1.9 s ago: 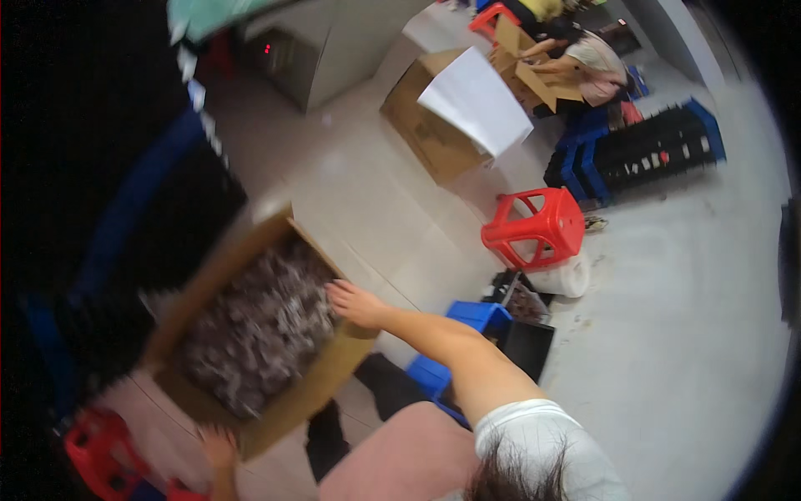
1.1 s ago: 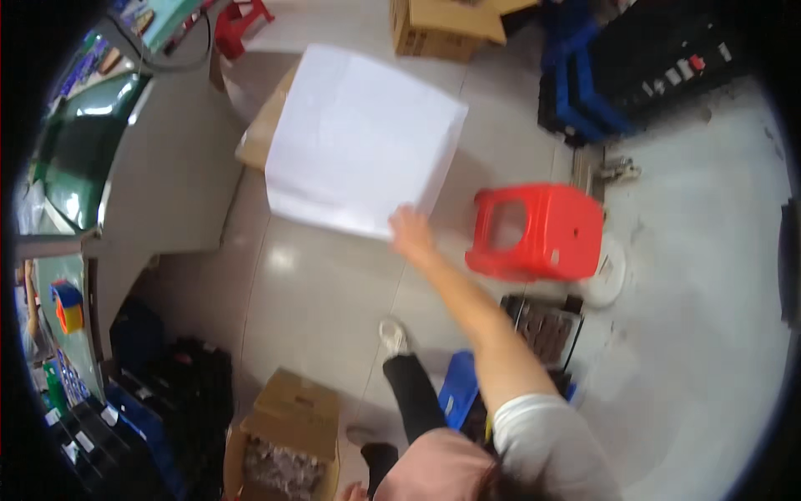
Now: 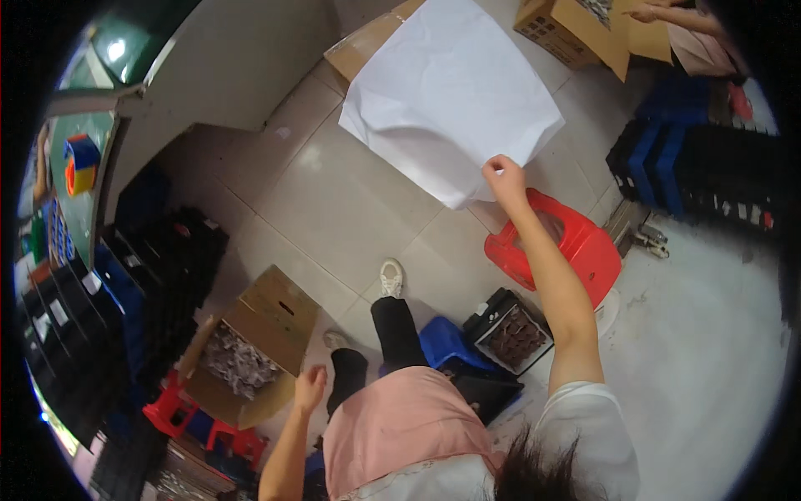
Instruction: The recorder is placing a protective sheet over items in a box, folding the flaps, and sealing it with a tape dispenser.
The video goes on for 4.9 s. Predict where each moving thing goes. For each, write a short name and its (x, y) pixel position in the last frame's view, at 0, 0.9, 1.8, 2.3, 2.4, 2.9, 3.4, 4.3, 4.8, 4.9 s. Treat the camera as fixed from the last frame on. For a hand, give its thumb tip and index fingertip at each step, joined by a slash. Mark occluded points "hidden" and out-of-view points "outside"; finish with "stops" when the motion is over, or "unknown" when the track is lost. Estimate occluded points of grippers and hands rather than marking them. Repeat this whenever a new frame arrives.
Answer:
large white protective sheet: (451, 98) (456, 105) (471, 132) (467, 127) (466, 131) (464, 136) (464, 148) (455, 140) (485, 82) (490, 84)
left hand: (323, 368)/(326, 368) (493, 183)/(487, 185) (507, 169)/(493, 174) (481, 204)/(469, 211) (501, 194)/(493, 197) (511, 181)/(505, 183) (501, 175)/(497, 189) (488, 140)/(480, 141) (502, 95)/(498, 90) (502, 116)/(508, 109)
right hand: (484, 167)/(486, 168) (492, 156)/(489, 159) (515, 177)/(519, 178) (522, 173)/(524, 175) (522, 177)/(524, 178) (540, 166)/(534, 168) (533, 185)/(520, 189) (522, 186)/(511, 202) (502, 200)/(515, 201) (520, 183)/(521, 182)

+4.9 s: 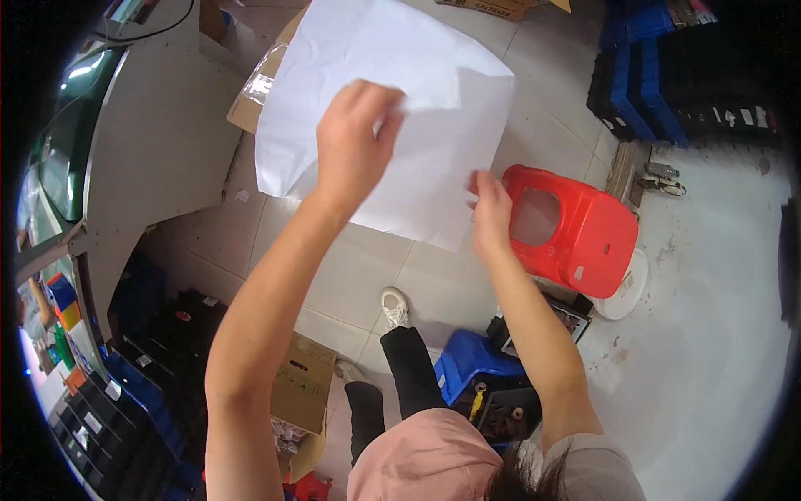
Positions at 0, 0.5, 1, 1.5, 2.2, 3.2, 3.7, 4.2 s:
large white protective sheet: (388, 75) (378, 130) (371, 157) (299, 291) (298, 418) (295, 380) (293, 394) (292, 401)
left hand: (397, 113)/(398, 100) (324, 217)/(358, 210) (278, 228)/(282, 213) (256, 439)/(258, 431) (277, 474)/(285, 470) (273, 432)/(268, 431) (274, 441)/(266, 434) (244, 415)/(232, 423)
right hand: (478, 176)/(482, 173) (425, 208)/(419, 193) (400, 183)/(414, 174) (462, 178)/(441, 183) (298, 418)/(307, 413) (297, 359)/(307, 354) (298, 381)/(292, 372) (257, 390)/(248, 386)

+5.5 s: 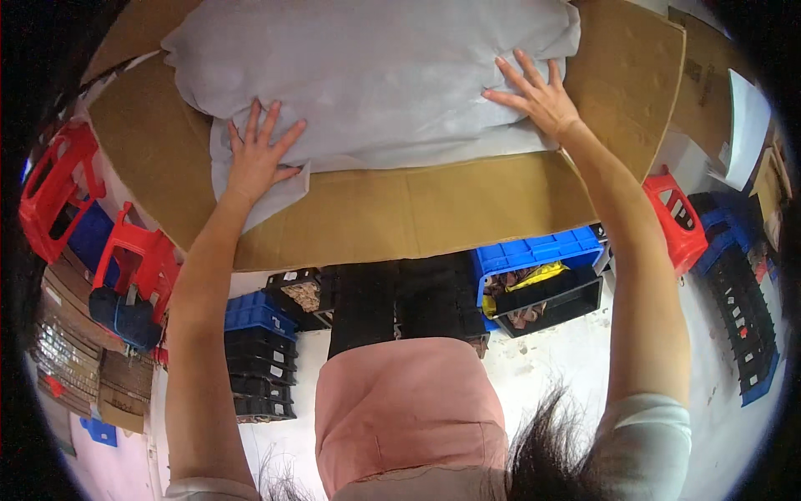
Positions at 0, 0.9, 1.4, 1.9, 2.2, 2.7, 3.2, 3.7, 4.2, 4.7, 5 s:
large white protective sheet: (382, 75) (378, 49) (479, 79) stops
cardboard box with green print: (388, 125) (388, 125) (342, 85) (381, 100) (383, 95) (383, 57) (381, 66) (377, 75) (390, 67) (379, 64) (390, 59)
left hand: (293, 168)/(304, 120) (267, 156)/(268, 99) (184, 213)/(178, 191) (228, 221)/(240, 179) (241, 197)/(223, 179) (371, 174)/(388, 137) (386, 162)/(422, 135) (390, 177)/(417, 133) outside outside outside
right hand: (531, 102)/(485, 87) (612, 131)/(617, 107) (538, 117)/(527, 81) (565, 162)/(548, 127) (558, 157)/(574, 120) (542, 114)/(597, 100) outside (394, 87)/(382, 35) (384, 94)/(375, 45) (376, 84)/(383, 29) (382, 87)/(388, 32)

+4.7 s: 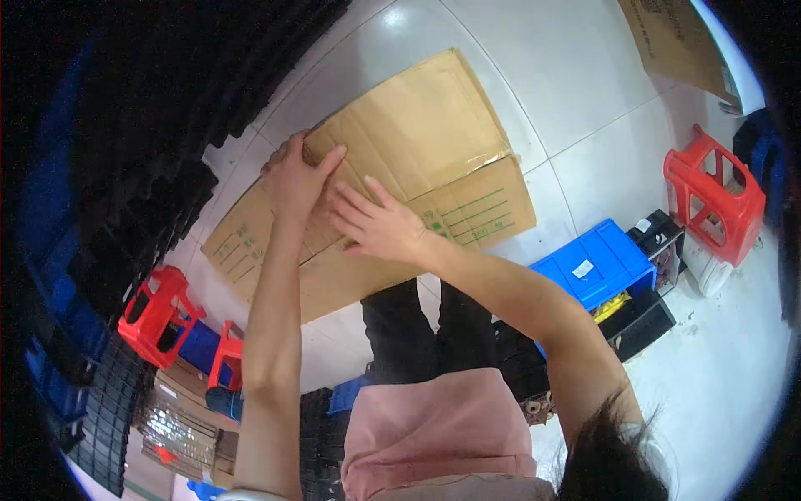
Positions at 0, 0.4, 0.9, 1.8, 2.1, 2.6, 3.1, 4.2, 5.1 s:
cardboard box with green print: (369, 194) (370, 186) (368, 194) (358, 207) (349, 204) (364, 188) (352, 204) (344, 219) (326, 219)
orange and blue tape dispenser with yellow roll: hidden hidden hidden hidden hidden hidden (558, 272) (468, 123) (309, 176)
left hand: (345, 147)/(301, 131) (351, 149)/(304, 134) (338, 185)/(290, 142) (364, 225)/(331, 150) (361, 226)/(329, 163) (350, 209)/(324, 153) (369, 207)/(332, 132) (371, 127)/(359, 94) (243, 179)/(235, 165)
right hand: (352, 242)/(332, 200) (357, 241)/(338, 200) (435, 189)/(439, 126) (446, 188)/(435, 149) unknown

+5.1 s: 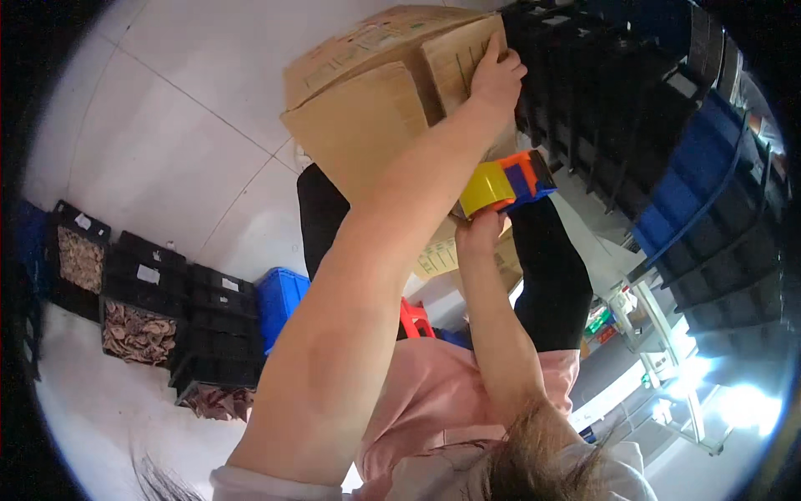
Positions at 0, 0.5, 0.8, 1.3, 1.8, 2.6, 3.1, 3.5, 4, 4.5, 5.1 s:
cardboard box with green print: (400, 125) (404, 128) (417, 136) (464, 137) (430, 152) (418, 145) (404, 146) (412, 154) (420, 155) (414, 143) (414, 143)
orange and blue tape dispenser with yellow roll: (504, 184) (485, 163) (475, 168) (498, 176) (532, 121) (519, 93) (488, 109) (497, 120) (447, 146) (440, 149) (437, 178)
left hand: (503, 92)/(510, 80) (487, 90)/(507, 81) (475, 92)/(492, 79) (414, 191)/(413, 160) (458, 157)/(393, 138) (447, 165)/(411, 129) (434, 164)/(407, 128) (439, 165)/(437, 123) (416, 146)/(442, 92) (442, 183)/(414, 131) (426, 207)/(432, 142)
right hand: (494, 193)/(494, 183) (480, 173)/(476, 171) (463, 182)/(467, 178) (492, 185)/(486, 182) (520, 144)/(513, 129) (527, 99)/(512, 88) (493, 111)/(474, 102) (513, 134)/(514, 123) (450, 168)/(460, 144) (437, 177)/(442, 146) (450, 202)/(423, 171)

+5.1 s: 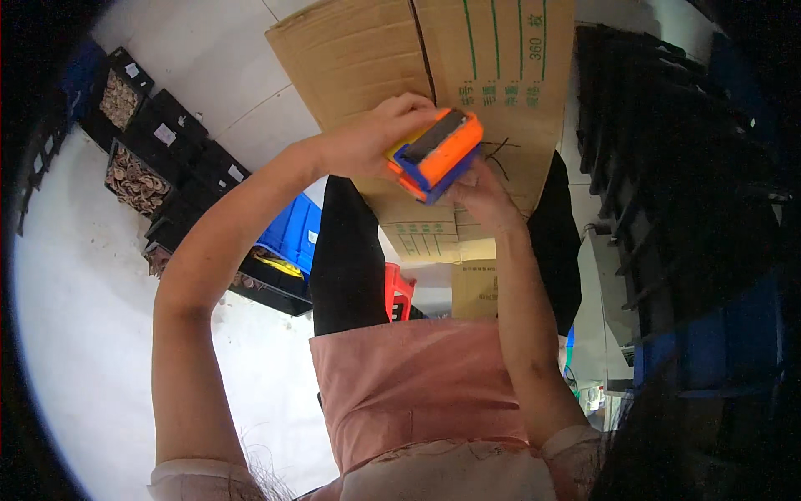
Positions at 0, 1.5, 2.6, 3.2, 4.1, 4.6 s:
orange and blue tape dispenser with yellow roll: (434, 153) (432, 161) (427, 162) (434, 140) (405, 176) (410, 171)
left hand: (409, 180)/(449, 109) (406, 81)/(436, 59) (432, 144)/(434, 111) (439, 70)/(433, 65) (386, 139)/(399, 128) (389, 149)/(407, 139)
right hand: (443, 188)/(438, 143) (432, 195)/(446, 160) (428, 197)/(441, 162) (428, 190)/(447, 160) (401, 220)/(417, 179) (412, 219)/(413, 176)

